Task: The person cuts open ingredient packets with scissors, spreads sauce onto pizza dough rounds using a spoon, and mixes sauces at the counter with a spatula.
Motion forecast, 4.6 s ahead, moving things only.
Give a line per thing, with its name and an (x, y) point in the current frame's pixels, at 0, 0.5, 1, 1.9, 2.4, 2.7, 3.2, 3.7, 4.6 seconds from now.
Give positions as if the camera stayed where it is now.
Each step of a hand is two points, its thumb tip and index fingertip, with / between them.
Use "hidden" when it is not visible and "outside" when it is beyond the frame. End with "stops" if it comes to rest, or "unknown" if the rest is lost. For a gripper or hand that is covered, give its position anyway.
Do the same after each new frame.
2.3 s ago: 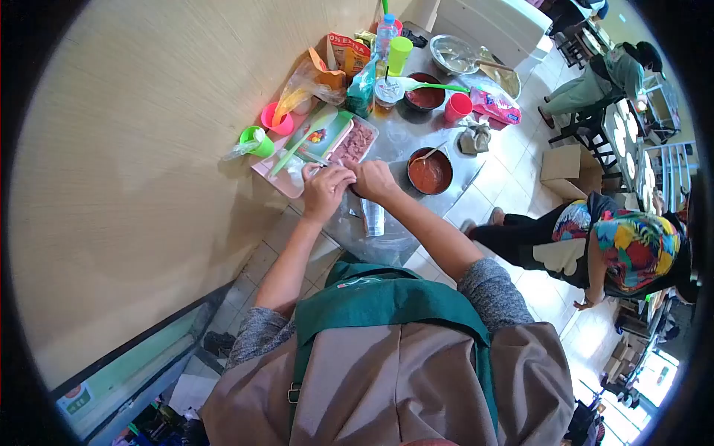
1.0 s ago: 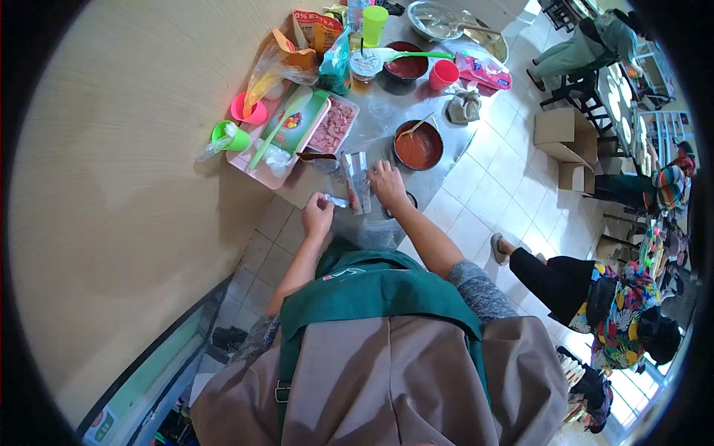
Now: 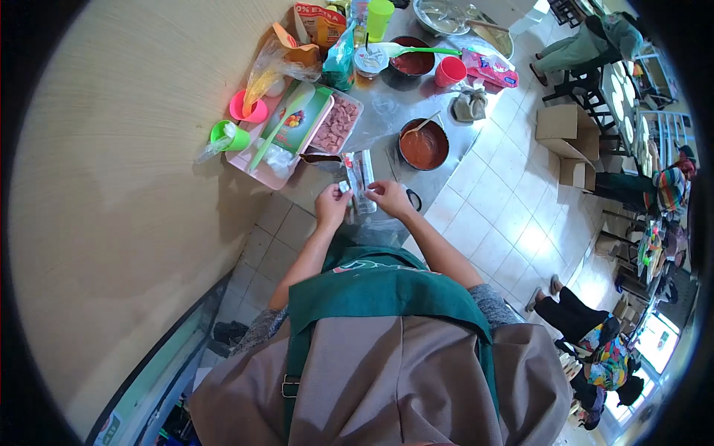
silver and red sauce pouch: (322, 163) (323, 169) (387, 169) (430, 175) (432, 166) (435, 170) (437, 172) (435, 172) (428, 160)
left hand: (351, 192)/(345, 190) (320, 177)/(297, 158) (379, 194)/(372, 158) (437, 180)/(432, 188) (439, 173)/(429, 181) (439, 175)/(434, 183) (435, 168)/(432, 169) (434, 170)/(433, 170) (432, 163)/(425, 163)
right hand: (367, 193)/(372, 189) (343, 170)/(341, 154) (405, 181)/(403, 184) (442, 159)/(440, 172) (442, 174)/(443, 185) (447, 183)/(450, 185) (455, 181)/(457, 187) (460, 169)/(462, 168) (446, 188)/(447, 168)

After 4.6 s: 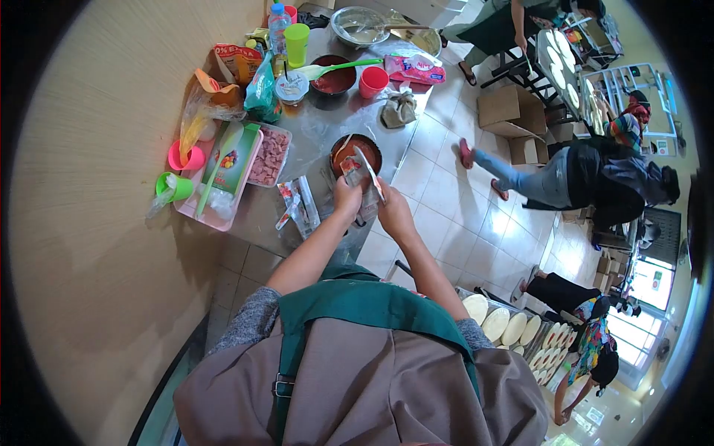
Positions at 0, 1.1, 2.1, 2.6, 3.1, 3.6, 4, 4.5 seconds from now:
left hand: (365, 176)/(359, 177) (369, 172)/(382, 178) (361, 162)/(372, 174) (363, 161)/(371, 170) (375, 176)/(389, 186) (369, 163)/(373, 166) (369, 164)/(371, 165) (372, 175)/(385, 184)
right hand: (381, 198)/(379, 179) (377, 188)/(371, 187) (376, 206)/(381, 200) (371, 198)/(370, 201) (374, 191)/(378, 198) (378, 193)/(372, 199) (377, 197)/(372, 204) (378, 193)/(370, 194)

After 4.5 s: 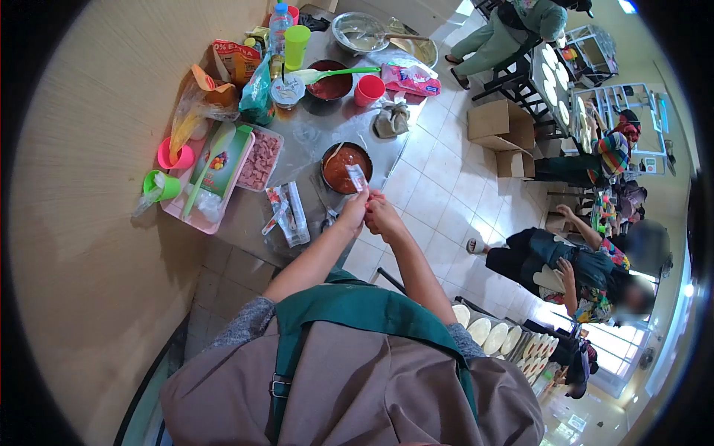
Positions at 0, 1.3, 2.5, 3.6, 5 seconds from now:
silver and red sauce pouch: (359, 182) (359, 176) (359, 181) (306, 187) (323, 210)
black bowl of tomato sauce: (346, 167) (346, 167) (346, 167) (346, 167) (432, 276)
left hand: (363, 185)/(376, 195) (366, 183)/(372, 193) (361, 182)/(362, 194) (320, 187)/(308, 178) (428, 266)/(427, 264)
right hand: (368, 204)/(360, 204) (367, 198)/(362, 206) (355, 219)/(354, 226) (372, 213)/(366, 215) (447, 297)/(440, 294)

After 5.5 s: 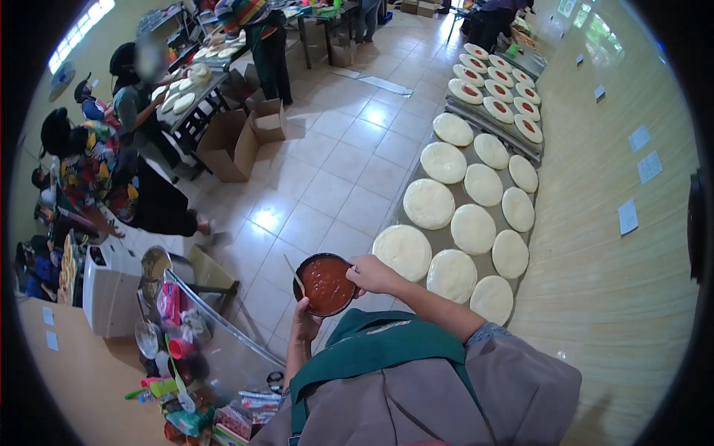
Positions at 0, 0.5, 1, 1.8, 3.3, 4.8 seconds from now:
black bowl of tomato sauce: (326, 284) (288, 177) (310, 100) (392, 28) (496, 33) (515, 57)
sauce-stained white spoon: (296, 277) (296, 277) (296, 277) (296, 277) (499, 27) (526, 69)
left hand: (307, 299)/(317, 281) (266, 179)/(282, 176) (292, 97)/(306, 103) (381, 22)/(387, 30) (494, 30)/(494, 35) (512, 53)/(512, 57)
right hand: (349, 271)/(350, 274) (338, 173)/(332, 181) (369, 198)/(365, 206) (414, 59)/(415, 65) (498, 27)/(499, 27) (525, 68)/(524, 70)

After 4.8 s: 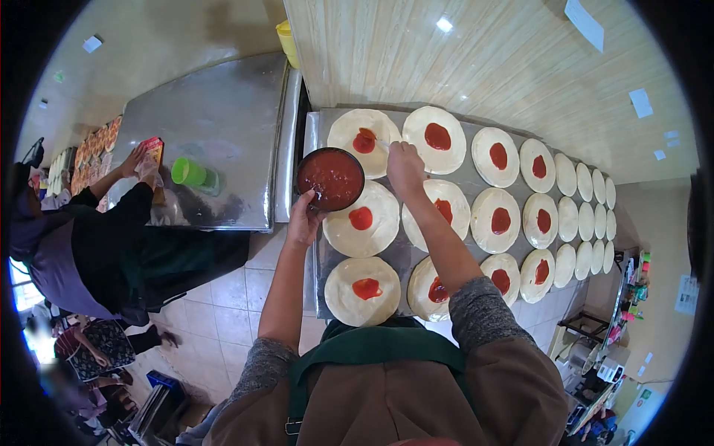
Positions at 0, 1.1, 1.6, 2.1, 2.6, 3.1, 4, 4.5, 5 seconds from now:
black bowl of tomato sauce: (330, 180) (333, 173) (341, 170) (336, 172) (336, 179) (328, 209) (327, 241) (327, 249) (326, 250)
sauce-stained white spoon: (374, 138) (377, 144) (369, 168) (380, 149) (364, 172) (374, 186) (372, 207) (356, 220) (373, 203)
left hand: (310, 191)/(318, 186) (314, 185)/(322, 181) (321, 180)/(328, 178) (317, 182)/(326, 180) (316, 191)/(325, 187) (309, 223)/(319, 216) (309, 258)/(316, 247) (309, 263)/(316, 255) (308, 265)/(315, 254)
right hand: (393, 147)/(395, 148) (394, 151)/(396, 152) (386, 179)/(388, 181) (396, 163)/(392, 170) (382, 187)/(385, 187) (393, 217)/(389, 224) (389, 244)/(385, 250) (376, 259)/(378, 257) (389, 246)/(387, 250)

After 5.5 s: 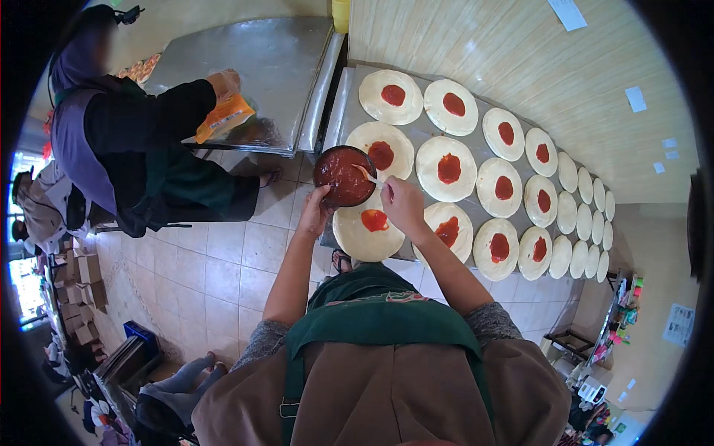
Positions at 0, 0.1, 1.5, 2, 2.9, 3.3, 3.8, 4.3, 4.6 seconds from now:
black bowl of tomato sauce: (345, 176) (346, 178) (335, 225) (338, 231) (360, 241) (487, 280) (552, 294) (573, 268) (578, 256)
sauce-stained white spoon: (369, 176) (370, 179) (387, 225) (367, 234) (408, 253) (524, 301) (574, 313) (586, 281) (589, 266)
left hand: (326, 187)/(333, 180) (327, 189)/(333, 182) (316, 237)/(323, 229) (320, 241)/(327, 234) (340, 256)/(345, 240) (478, 290)/(476, 274) (549, 291)/(547, 285) (573, 265)/(567, 264) (577, 255)/(572, 254)
right hand: (387, 187)/(389, 190) (388, 190)/(389, 194) (401, 240)/(399, 242) (385, 243)/(387, 243) (426, 265)/(427, 266) (526, 314)/(525, 315) (571, 325)/(571, 325) (587, 290)/(586, 291) (592, 279)/(587, 279)

